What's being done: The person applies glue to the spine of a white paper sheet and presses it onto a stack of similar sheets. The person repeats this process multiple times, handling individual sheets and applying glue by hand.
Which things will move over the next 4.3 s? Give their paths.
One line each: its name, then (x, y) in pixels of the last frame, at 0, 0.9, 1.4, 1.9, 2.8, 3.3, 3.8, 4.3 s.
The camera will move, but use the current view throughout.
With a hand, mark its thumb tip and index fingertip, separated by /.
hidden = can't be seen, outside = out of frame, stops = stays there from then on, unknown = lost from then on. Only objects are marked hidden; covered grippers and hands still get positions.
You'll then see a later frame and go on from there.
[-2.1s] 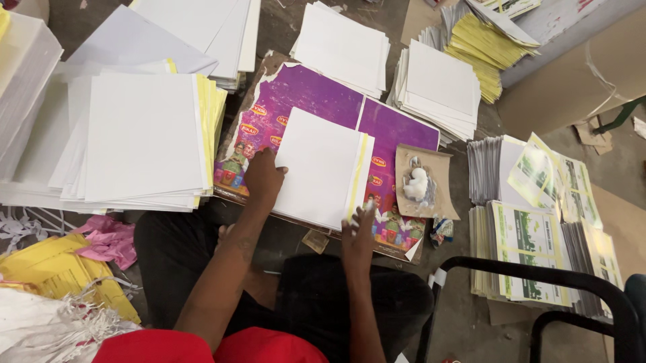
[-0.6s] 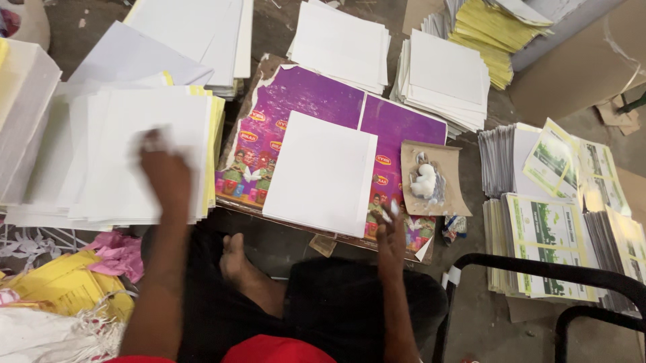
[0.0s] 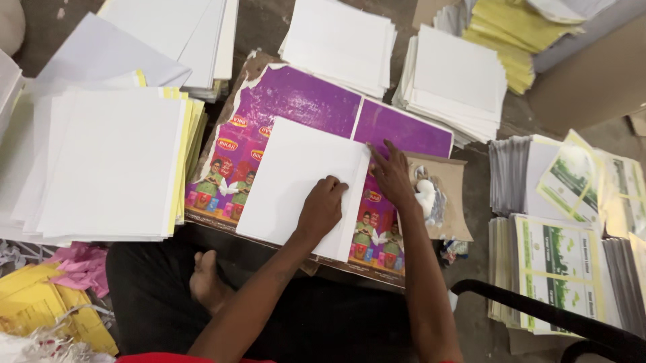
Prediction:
left hand: (338, 197)/(345, 187) (347, 202)/(346, 195) (363, 215)/(346, 193) (358, 212)/(345, 193) (353, 207)/(344, 205) (350, 205)/(340, 204) (346, 205)/(341, 191) (347, 202)/(342, 193)
right hand: (371, 162)/(370, 144) (346, 292)/(340, 261) (370, 281)/(379, 260) (360, 228)/(392, 209) (357, 229)/(392, 214) (359, 217)/(395, 199) (362, 158)/(399, 132) (353, 193)/(386, 159)

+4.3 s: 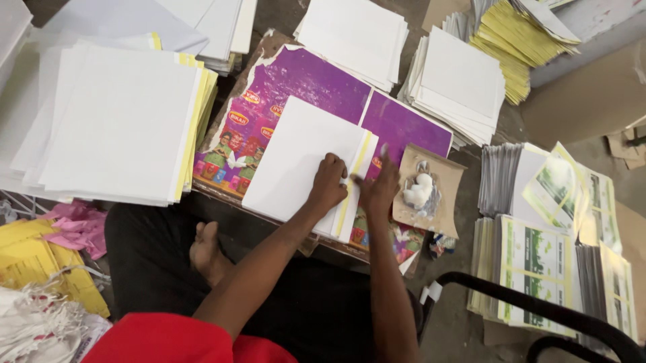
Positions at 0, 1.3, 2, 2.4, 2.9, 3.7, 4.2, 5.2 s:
white folded sheet with yellow edge: (307, 167) (311, 170) (307, 171) (268, 135) (148, 115) stops
white folded sheet with yellow edge and green print: hidden hidden hidden (295, 247) (295, 247) (338, 245) (331, 240) (343, 195)
left hand: (345, 186)/(342, 176) (335, 173)/(341, 170) (277, 168)/(259, 149) (218, 142)/(211, 125) (114, 142)/(87, 114) (250, 220)/(253, 192) (251, 220)/(254, 193) (277, 113)/(299, 97)
right hand: (352, 178)/(388, 147) (371, 145)/(389, 122) (297, 236)/(327, 210) (313, 241)/(338, 222) (325, 255)/(353, 234) (334, 252)/(351, 234) (334, 251)/(352, 234) (340, 251)/(359, 234)

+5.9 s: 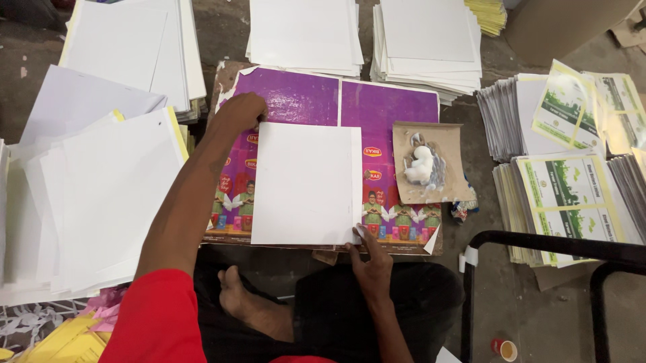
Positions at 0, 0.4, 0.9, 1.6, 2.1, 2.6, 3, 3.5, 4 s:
white folded sheet with yellow edge and green print: (307, 185) (306, 180) (306, 179) (335, 223) (337, 216) (346, 207) (342, 219) (332, 220) (342, 239)
left hand: (254, 127)/(261, 121) (255, 127)/(262, 120) (254, 121)/(259, 121) (260, 141)/(273, 121) (308, 133)/(311, 126) (305, 133)/(309, 128) (307, 135)/(310, 129) (305, 133)/(310, 128) (303, 177)/(316, 156)
right hand: (348, 244)/(360, 225) (348, 244)/(360, 224) (347, 243)/(359, 223) (351, 248)/(362, 221) (354, 247)/(364, 222) (353, 247)/(364, 221) (354, 250)/(367, 217) (339, 239)/(350, 202) (339, 238)/(356, 200)

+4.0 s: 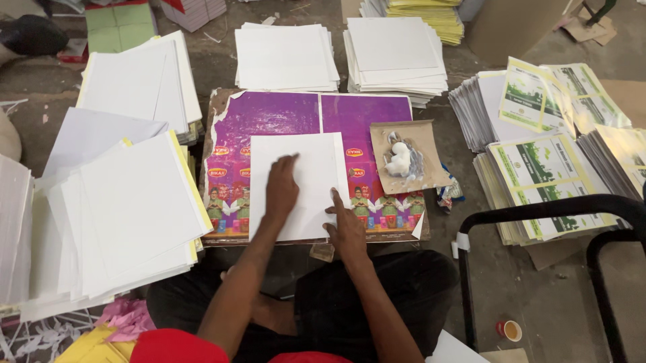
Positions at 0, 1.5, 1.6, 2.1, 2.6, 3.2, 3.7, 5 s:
white folded sheet with yellow edge and green print: (299, 187) (288, 183) (288, 182) (288, 180) (288, 179) (294, 176) (286, 181) (287, 182)
left hand: (286, 176)/(296, 155) (316, 180)/(311, 164) (315, 180)/(311, 163) (315, 181)/(311, 165) (315, 179)/(310, 164) (318, 174)/(311, 161) (238, 220)/(236, 198) (253, 236)/(247, 226)
right hand: (325, 227)/(335, 190) (339, 148)/(331, 131) (338, 149)/(331, 133) (349, 208)/(335, 182) (344, 246)/(347, 209) (341, 247)/(349, 216) (334, 232)/(343, 202) (333, 230)/(336, 210)

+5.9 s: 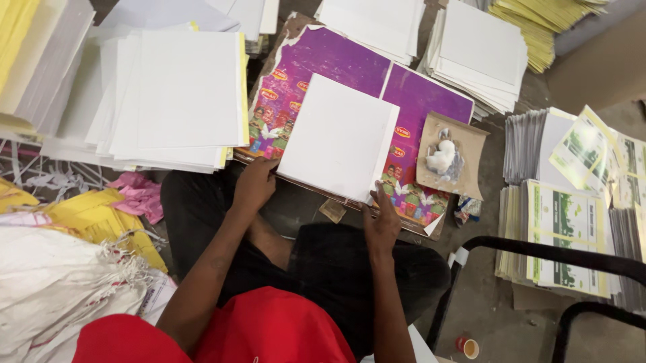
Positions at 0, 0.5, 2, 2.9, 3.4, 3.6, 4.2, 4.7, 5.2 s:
left hand: (272, 174)/(277, 158) (330, 173)/(345, 158) (365, 156)/(363, 154) (369, 158)/(360, 156) (373, 154)/(368, 146) (372, 154)/(371, 147) (368, 153)/(373, 150) stops
right hand: (361, 204)/(380, 182) (383, 205)/(396, 185) (371, 188)/(394, 171) (372, 179)/(374, 171) (377, 146)/(401, 130) (383, 133)/(407, 117) (389, 120)/(394, 96) (365, 189)/(378, 166) (380, 169)/(398, 143)

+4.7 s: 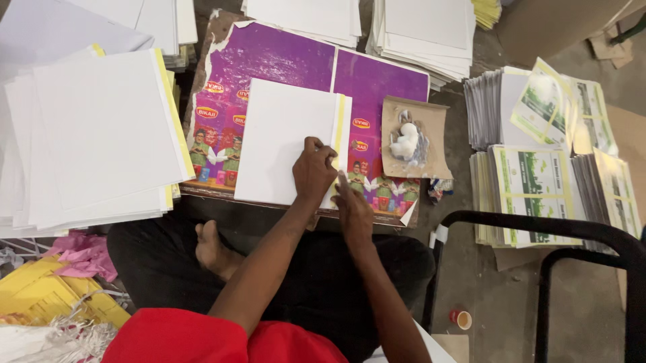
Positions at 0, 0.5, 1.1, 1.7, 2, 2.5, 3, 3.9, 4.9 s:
white folded sheet with yellow edge and green print: (292, 143) (293, 144) (289, 141) (295, 142) (298, 144) (298, 146) (303, 145) (266, 239) (118, 114)
left hand: (329, 161)/(334, 158) (326, 161)/(335, 157) (325, 156)/(331, 153) (327, 158)/(334, 155) (324, 157)/(334, 153) (319, 152)/(331, 148) (320, 151)/(333, 149) (211, 225)/(221, 219) (51, 96)/(20, 89)
right hand: (333, 197)/(342, 171) (345, 172)/(359, 144) (346, 92)/(344, 67) (344, 210)/(356, 185) (343, 186)/(370, 164) (336, 180)/(367, 159) (341, 170)/(360, 153) (347, 259)/(351, 260) (231, 227)/(249, 184)

